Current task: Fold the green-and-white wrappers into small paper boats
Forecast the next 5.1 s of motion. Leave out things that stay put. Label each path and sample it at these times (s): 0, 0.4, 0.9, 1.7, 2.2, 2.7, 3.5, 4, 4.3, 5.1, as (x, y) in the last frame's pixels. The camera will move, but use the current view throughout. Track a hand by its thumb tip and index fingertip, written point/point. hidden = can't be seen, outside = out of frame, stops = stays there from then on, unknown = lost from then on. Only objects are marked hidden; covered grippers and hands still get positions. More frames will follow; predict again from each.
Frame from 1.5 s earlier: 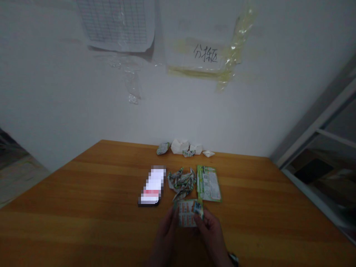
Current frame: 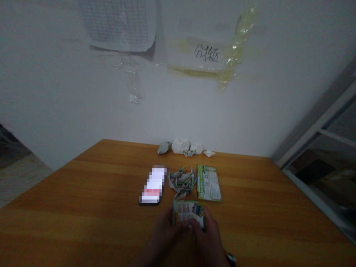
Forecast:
green-and-white printed wrapper: (189, 214) (187, 213) (187, 235) (187, 212) (188, 210) (192, 213) (189, 213) (187, 209) (188, 210) (192, 215)
left hand: (190, 220)/(187, 209) (182, 215)/(182, 208) (187, 218)/(188, 223) (185, 216)/(191, 209) (186, 219)/(192, 217) (187, 213)/(193, 217) (185, 213)/(188, 228) (181, 209)/(184, 224) (183, 215)/(187, 217) (185, 223)/(191, 218)
right hand: (191, 217)/(192, 210) (197, 218)/(195, 200) (197, 218)/(190, 210) (197, 219)/(193, 220) (197, 214)/(198, 222) (201, 211)/(205, 226) (195, 212)/(190, 214) (197, 212)/(196, 206) (194, 213)/(198, 222) (197, 213)/(193, 209)

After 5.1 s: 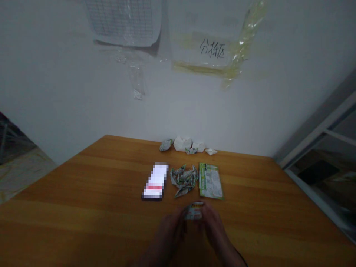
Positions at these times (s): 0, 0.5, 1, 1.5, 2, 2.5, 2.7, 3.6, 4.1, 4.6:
green-and-white printed wrapper: (194, 211) (193, 212) (190, 209) (187, 210) (187, 215) (192, 219) (190, 211) (192, 215) (189, 210) (190, 213)
left hand: (187, 219)/(192, 214) (185, 212)/(191, 212) (185, 205)/(187, 215) (191, 213)/(189, 208) (178, 197)/(184, 202) (189, 211)/(187, 214) (186, 205)/(184, 210) (190, 215)/(192, 205) (186, 208)/(185, 207) (190, 214)/(192, 204)
right hand: (199, 210)/(195, 206) (197, 214)/(189, 212) (197, 209)/(190, 212) (196, 212)/(190, 211) (196, 212)/(188, 216) (196, 209)/(194, 199) (192, 214)/(190, 199) (197, 207)/(192, 200) (186, 221)/(184, 211) (195, 207)/(192, 213)

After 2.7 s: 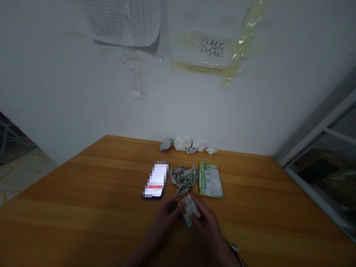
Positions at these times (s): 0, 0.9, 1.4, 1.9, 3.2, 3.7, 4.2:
left hand: (186, 203)/(184, 209) (190, 213)/(192, 203) (186, 207)/(185, 206) (190, 213)/(193, 203) (186, 205)/(191, 207) (190, 211)/(193, 208) (187, 208)/(189, 206)
right hand: (192, 213)/(190, 198) (197, 206)/(192, 199) (186, 220)/(184, 210) (195, 206)/(192, 212) (195, 209)/(193, 215) (196, 207)/(196, 216) (195, 206)/(198, 205)

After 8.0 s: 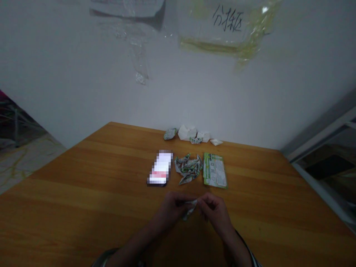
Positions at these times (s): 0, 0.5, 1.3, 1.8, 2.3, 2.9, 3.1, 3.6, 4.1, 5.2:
green-and-white printed wrapper: (190, 209) (192, 212) (190, 199) (190, 198) (191, 202) (187, 210) (193, 198) (199, 198) (194, 200) (194, 196)
left hand: (195, 207)/(199, 203) (196, 207)/(197, 211) (192, 195)/(190, 199) (192, 196)/(191, 197) (192, 197)/(191, 200) (189, 193)/(188, 205) (190, 192)/(189, 202) (189, 198)/(197, 190) (186, 198)/(190, 199) (194, 197)/(186, 191)
right hand: (198, 199)/(199, 208) (199, 199)/(203, 209) (191, 208)/(193, 211) (192, 202)/(196, 210) (194, 202)/(194, 214) (191, 208)/(196, 220) (197, 198)/(196, 209) (202, 197)/(198, 186) (197, 206)/(190, 197) (196, 199)/(198, 198)

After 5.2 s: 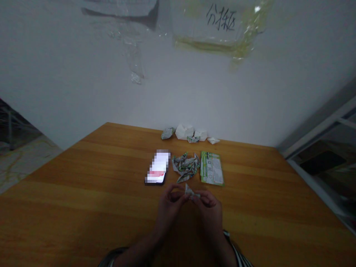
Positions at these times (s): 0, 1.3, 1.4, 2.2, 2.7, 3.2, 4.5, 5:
green-and-white printed wrapper: (191, 194) (193, 198) (194, 199) (190, 200) (192, 197) (193, 198) (192, 196) (189, 203)
left hand: (190, 194)/(182, 189) (192, 197)/(191, 191) (193, 198)/(193, 194) (187, 194)/(186, 203) (191, 194)/(190, 193) (193, 199)/(196, 195) (188, 201)/(194, 199) (188, 192)/(193, 198)
right hand: (192, 196)/(194, 196) (197, 196)/(195, 196) (198, 196)/(197, 197) (195, 203)/(192, 193) (196, 194)/(194, 195) (196, 195)/(194, 190) (192, 200)/(187, 203) (195, 198)/(190, 190)

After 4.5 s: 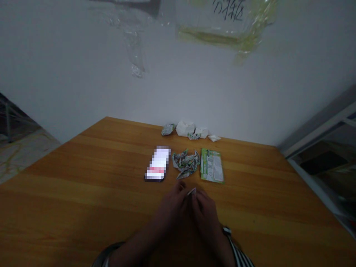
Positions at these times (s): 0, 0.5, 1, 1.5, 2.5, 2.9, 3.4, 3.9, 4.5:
green-and-white printed wrapper: (192, 193) (189, 200) (187, 202) (190, 200) (193, 200) (192, 201) (195, 195) (191, 194) (192, 192)
left hand: (188, 198)/(194, 196) (188, 189)/(193, 195) (188, 192)/(189, 190) (186, 192)/(189, 190) (193, 200)/(195, 193) (191, 200)/(194, 194) (193, 206)/(197, 189) (190, 194)/(188, 192) (191, 199)/(191, 187)
right hand: (192, 197)/(187, 200) (195, 195)/(190, 187) (188, 212)/(186, 191) (190, 211)/(188, 193) (197, 195)/(195, 197) (191, 202)/(193, 198) (198, 193)/(199, 198) (196, 194)/(195, 186) (195, 200)/(194, 190)

